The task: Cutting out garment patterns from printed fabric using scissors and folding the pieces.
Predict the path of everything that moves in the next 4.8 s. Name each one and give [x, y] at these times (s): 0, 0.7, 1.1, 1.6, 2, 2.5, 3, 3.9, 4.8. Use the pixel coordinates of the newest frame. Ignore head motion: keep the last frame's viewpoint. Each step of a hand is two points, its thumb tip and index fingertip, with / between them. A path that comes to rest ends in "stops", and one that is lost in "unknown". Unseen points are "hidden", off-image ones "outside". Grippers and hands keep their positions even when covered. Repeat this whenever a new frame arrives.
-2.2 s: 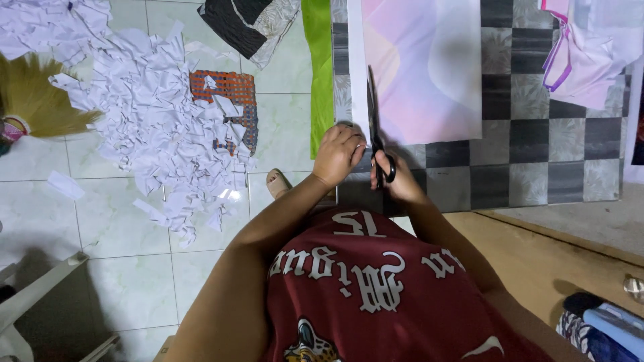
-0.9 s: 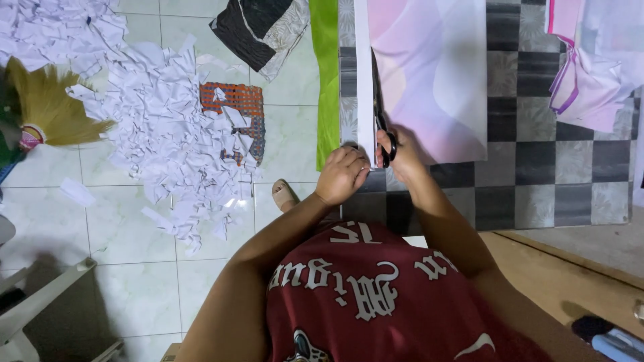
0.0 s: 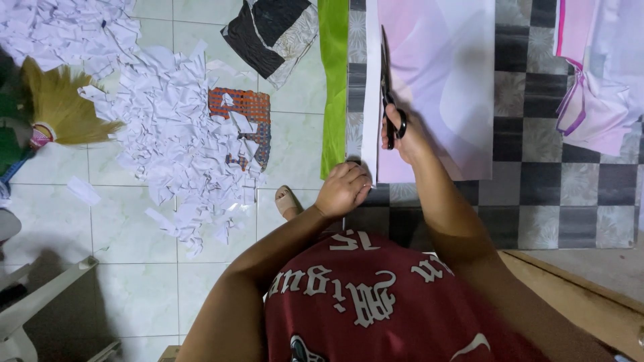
black scissors: [387, 95] [386, 68] [385, 57] [387, 34] [384, 35] [384, 13] [380, 112] [501, 167] [512, 183]
pastel pink printed fabric panel: [439, 88] [439, 88] [439, 88] [439, 88] [439, 88] [439, 88] [439, 88] [439, 88] [425, 19]
white fabric edge strip: [371, 93] [370, 86] [370, 83] [369, 82] [367, 81] [366, 77] [214, 203] hidden hidden
left hand: [371, 185]/[367, 181] [370, 185]/[367, 181] [370, 183]/[366, 180] [364, 182]/[365, 181] [363, 181]/[363, 181] [361, 183]/[361, 181] [193, 250]/[180, 249] [170, 138]/[165, 122] outside
right hand: [385, 104]/[382, 122] [383, 74]/[379, 95] [381, 63]/[378, 84] [384, 37]/[381, 60] [379, 41]/[380, 58] [373, 15]/[376, 32] [385, 145]/[392, 141] [468, 179]/[488, 193] [448, 109]/[463, 116]

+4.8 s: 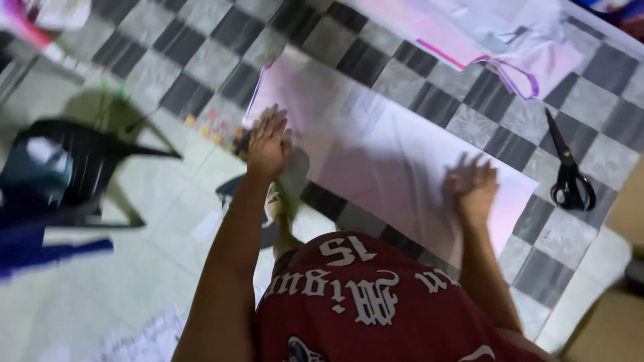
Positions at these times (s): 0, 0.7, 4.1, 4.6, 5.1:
pastel pink printed fabric panel: [387, 161] [379, 136] [449, 228] stops
pastel shirt panel with pink collar trim: [483, 30] [483, 30] hidden [437, 138] [394, 182]
left hand: [290, 142]/[286, 119] [285, 39]/[286, 7] unknown
right hand: [463, 173]/[478, 165] [443, 95]/[455, 85] unknown

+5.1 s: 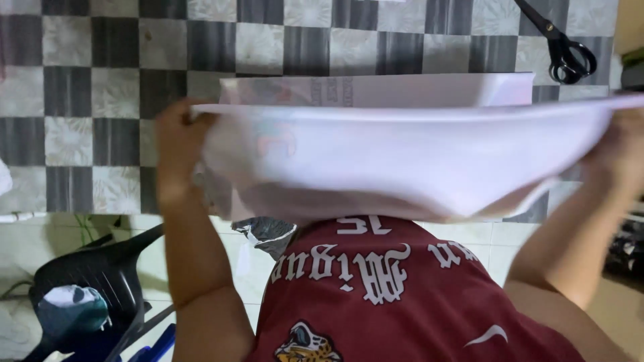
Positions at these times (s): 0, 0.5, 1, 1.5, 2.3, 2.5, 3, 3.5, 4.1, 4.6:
pastel pink printed fabric panel: [377, 88] [377, 88] [377, 88] [377, 88] [377, 88] [377, 88] [378, 118] [378, 142] [312, 127] [305, 138]
pastel shirt panel with pink collar trim: [402, 156] [371, 138] [376, 131] [374, 127] [376, 130] [375, 128] [372, 132] [365, 131] [216, 119] [227, 106]
left hand: [213, 115]/[209, 120] [246, 98]/[235, 107] [259, 88]/[253, 91] [265, 88]/[259, 89] [216, 132]/[211, 115] [210, 121]/[196, 105] [258, 152]/[239, 121] [200, 157]/[194, 141] [250, 152]/[244, 135] [226, 167]/[223, 153]
right hand: [587, 111]/[591, 114] [508, 100]/[512, 102] [520, 88]/[529, 89] [533, 91]/[539, 92] [513, 152]/[536, 133] [521, 144]/[539, 131] [486, 159]/[515, 142] [498, 135]/[505, 140] [263, 168]/[250, 144] [241, 83]/[232, 60]

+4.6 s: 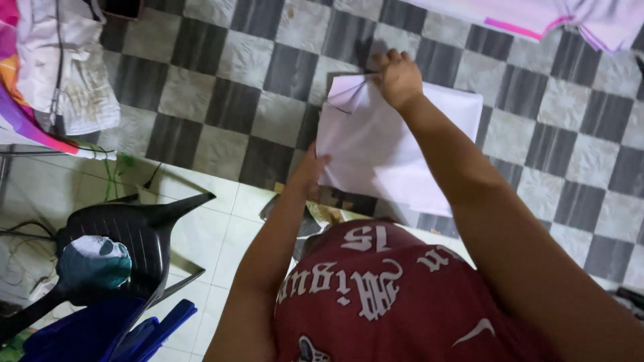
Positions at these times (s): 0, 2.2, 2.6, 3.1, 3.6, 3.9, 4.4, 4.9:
small pastel fabric pieces with orange stripe: hidden outside [446, 118] [439, 99] [447, 108] [464, 128] [482, 131] [480, 100]
left hand: [329, 156]/[324, 141] outside [378, 182]/[383, 179] [392, 70]/[385, 43] [405, 136]/[378, 111] [444, 182]/[435, 180] [450, 197]/[445, 197] [333, 144]/[335, 139]
right hand: [376, 80]/[375, 57] outside [490, 194]/[477, 186] [496, 83]/[503, 63] [419, 171]/[410, 171] [477, 176]/[465, 174] [487, 167]/[489, 170] [500, 108]/[514, 105]

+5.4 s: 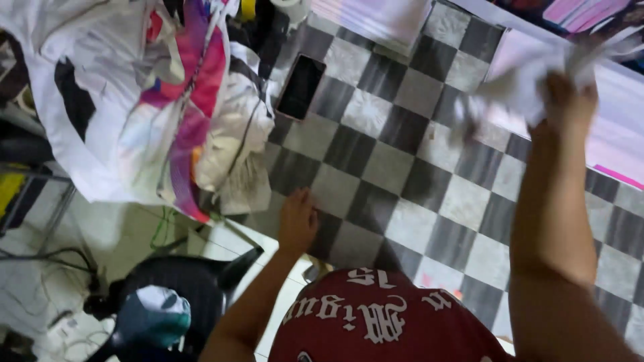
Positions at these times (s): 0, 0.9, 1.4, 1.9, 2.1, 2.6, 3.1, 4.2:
pastel pink printed fabric panel: [372, 18] [372, 18] [372, 18] [383, 15] [384, 17] [381, 8] stops
small pastel fabric pieces with orange stripe: [528, 85] [415, 27] hidden hidden hidden hidden hidden hidden
left hand: [314, 209]/[313, 193] [311, 232]/[321, 219] [312, 233]/[321, 216] [311, 229]/[322, 217] [309, 227]/[321, 216] [313, 226]/[322, 216] [316, 225]/[321, 214] outside
right hand: [551, 73]/[560, 65] [417, 21]/[414, 16] [421, 13]/outside [329, 1]/outside [338, 3]/outside [326, 24]/outside [373, 179]/[377, 151] [392, 216]/[393, 194]

